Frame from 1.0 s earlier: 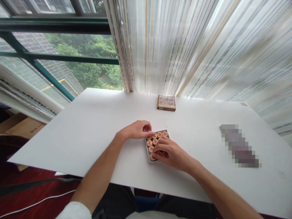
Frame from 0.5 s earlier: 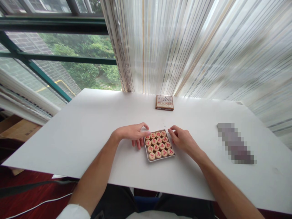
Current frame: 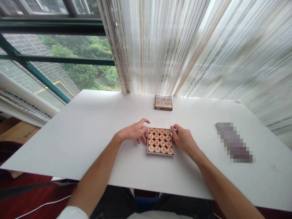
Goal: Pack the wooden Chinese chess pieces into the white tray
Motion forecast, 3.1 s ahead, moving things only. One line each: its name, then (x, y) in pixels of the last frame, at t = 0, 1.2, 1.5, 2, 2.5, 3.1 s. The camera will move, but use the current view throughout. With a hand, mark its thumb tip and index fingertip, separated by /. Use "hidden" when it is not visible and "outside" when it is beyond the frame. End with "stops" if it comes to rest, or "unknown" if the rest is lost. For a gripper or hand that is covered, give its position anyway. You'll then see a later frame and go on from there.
left hand: (150, 129)/(151, 125) (156, 144)/(146, 151) (157, 145)/(146, 151) (155, 138)/(145, 140) (157, 130)/(158, 130) (157, 130)/(159, 129)
right hand: (171, 128)/(172, 135) (167, 146)/(175, 151) (167, 148)/(177, 151) (170, 135)/(177, 140) (169, 132)/(163, 129) (171, 127)/(167, 124)

